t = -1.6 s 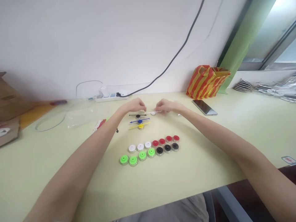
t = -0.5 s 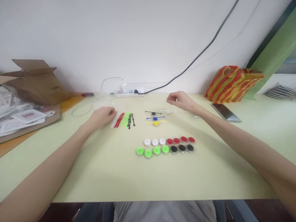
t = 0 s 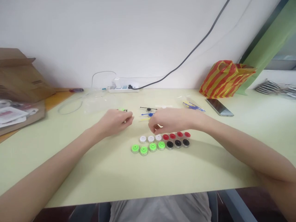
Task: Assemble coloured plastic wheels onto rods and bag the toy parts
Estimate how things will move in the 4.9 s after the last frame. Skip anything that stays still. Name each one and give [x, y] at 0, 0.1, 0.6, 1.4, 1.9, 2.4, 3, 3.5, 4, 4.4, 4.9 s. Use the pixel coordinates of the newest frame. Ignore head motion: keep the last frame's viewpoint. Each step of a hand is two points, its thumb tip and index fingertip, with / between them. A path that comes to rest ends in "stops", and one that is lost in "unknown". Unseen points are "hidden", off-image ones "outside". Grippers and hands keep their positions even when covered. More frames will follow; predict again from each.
green plastic wheel: [135, 149] [135, 149] [135, 149] [153, 106] [160, 109] [166, 111] stops
white plastic rod: hidden hidden hidden hidden hidden hidden [107, 119] [137, 109] [167, 99] [165, 100] [165, 108]
left hand: [131, 118]/[124, 123] [135, 122]/[127, 127] [140, 127]/[134, 132] [132, 117]/[128, 123] [106, 105]/[101, 110] [105, 117]/[101, 118] [103, 114]/[100, 115] [162, 95]/[162, 94] [165, 102]/[161, 106] [162, 103]/[159, 105] [161, 105]/[159, 108]
right hand: [160, 131]/[161, 136] [164, 126]/[166, 130] [154, 131]/[157, 136] [155, 106]/[156, 109] [169, 111]/[169, 113] [166, 102]/[166, 104] [166, 94]/[165, 98] [164, 95]/[165, 100] [172, 98]/[171, 100] [167, 102]/[169, 105] [167, 111]/[170, 110]

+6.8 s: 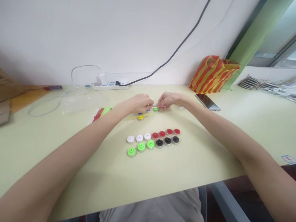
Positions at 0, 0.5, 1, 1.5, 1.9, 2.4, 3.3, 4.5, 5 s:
red plastic wheel: [177, 131] [177, 131] [177, 131] [177, 131] [177, 131] hidden hidden [177, 130] [176, 124]
left hand: [149, 107]/[147, 110] [150, 107]/[148, 110] [149, 92]/[148, 94] unknown
right hand: [156, 110]/[159, 110] [157, 111]/[162, 111] [155, 109]/[164, 109] [169, 107]/[171, 106] [174, 128]/[174, 130] [174, 139]/[175, 141] [177, 143]/[176, 142] [180, 129]/[178, 128] [177, 124]/[178, 125]

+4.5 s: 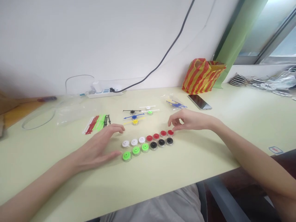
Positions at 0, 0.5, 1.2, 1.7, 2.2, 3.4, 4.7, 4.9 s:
red plastic wheel: [171, 132] [169, 125] [150, 117] stops
left hand: [120, 149]/[123, 133] [116, 136]/[121, 129] [116, 139]/[120, 132] [101, 126]/[104, 120] [97, 125]/[102, 124] [74, 121]/[82, 122] [83, 125]/[90, 117] [83, 125]/[90, 116]
right hand: [173, 131]/[171, 129] [170, 125]/[172, 127] [154, 114]/[152, 113] [144, 84]/[143, 86] [146, 101]/[140, 97] [98, 122]/[95, 125] [95, 125]/[98, 126] [96, 125]/[98, 127]

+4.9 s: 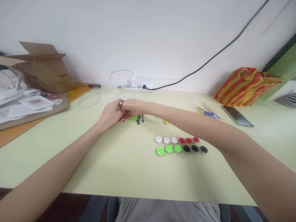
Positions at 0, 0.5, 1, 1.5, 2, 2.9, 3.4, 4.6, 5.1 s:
red plastic rod: hidden hidden hidden [145, 105] [199, 115] [200, 112] [199, 113] [183, 114] [183, 114]
left hand: [122, 111]/[127, 105] [121, 112]/[127, 107] [121, 113]/[126, 107] [122, 114]/[128, 106] [125, 116]/[122, 117] [127, 116]/[123, 118] [130, 117]/[126, 119] [178, 114]/[171, 118] [178, 115]/[173, 118]
right hand: [130, 113]/[131, 116] [128, 112]/[127, 115] [132, 105]/[127, 108] [153, 98]/[146, 104] [208, 115]/[204, 119] [207, 113]/[206, 116] [207, 114]/[205, 117] [186, 112]/[189, 115] [186, 113]/[189, 115]

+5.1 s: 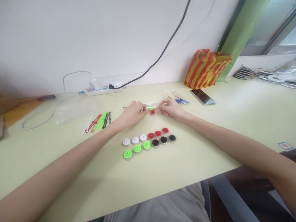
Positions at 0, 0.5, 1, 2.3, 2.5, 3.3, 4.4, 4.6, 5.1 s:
left hand: [148, 111]/[144, 116] [147, 111]/[144, 116] [147, 112]/[144, 116] [146, 107]/[144, 111] [130, 90]/[133, 90] [87, 107]/[88, 110] [111, 113]/[116, 114] [114, 115]/[117, 116] [113, 114]/[117, 116]
right hand: [156, 108]/[159, 109] [155, 109]/[157, 112] [156, 110]/[154, 111] [155, 114]/[153, 115] [156, 111]/[152, 112] [159, 112]/[153, 114] [155, 112]/[155, 113] [156, 111]/[155, 113] [157, 106]/[155, 108]

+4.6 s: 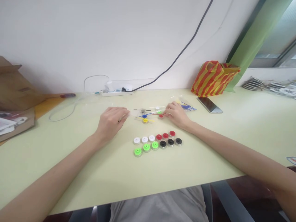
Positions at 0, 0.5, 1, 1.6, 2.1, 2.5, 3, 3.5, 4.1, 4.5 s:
green plastic wheel: [160, 113] [160, 113] [160, 113] [160, 113] [160, 113] [160, 113] [160, 113] [160, 113] [154, 89] [141, 100]
white plastic rod: [159, 112] [159, 112] [159, 112] [159, 112] [159, 112] [159, 112] [159, 112] [157, 111] [153, 92] [140, 102]
red plastic wheel: [161, 116] [161, 111] [152, 111] [136, 97] [132, 108] [132, 115] [123, 122] [118, 114] [124, 126] [127, 130]
red plastic rod: [160, 115] [160, 110] [152, 110] [134, 99] [131, 110] [130, 119] [121, 125] [117, 115] [122, 128] [124, 132]
small clear plastic bag: [137, 115] [136, 114] [138, 115] [132, 122] [127, 125] [127, 128] [123, 119] [119, 110] [126, 124] [129, 128]
left hand: [128, 114]/[130, 115] [127, 113]/[130, 116] [131, 116]/[136, 117] [124, 106]/[139, 103] [125, 109]/[140, 109] [127, 110]/[143, 112] [124, 107]/[138, 108] [120, 102]/[126, 105] [128, 111]/[138, 116] [128, 113]/[142, 118]
right hand: [164, 114]/[163, 116] [166, 110]/[164, 111] [160, 105]/[155, 109] [137, 90]/[138, 98] [131, 100]/[134, 109] [134, 105]/[137, 111] [133, 99]/[128, 104] [166, 114]/[165, 112] [160, 84]/[163, 88] [150, 92]/[152, 97]

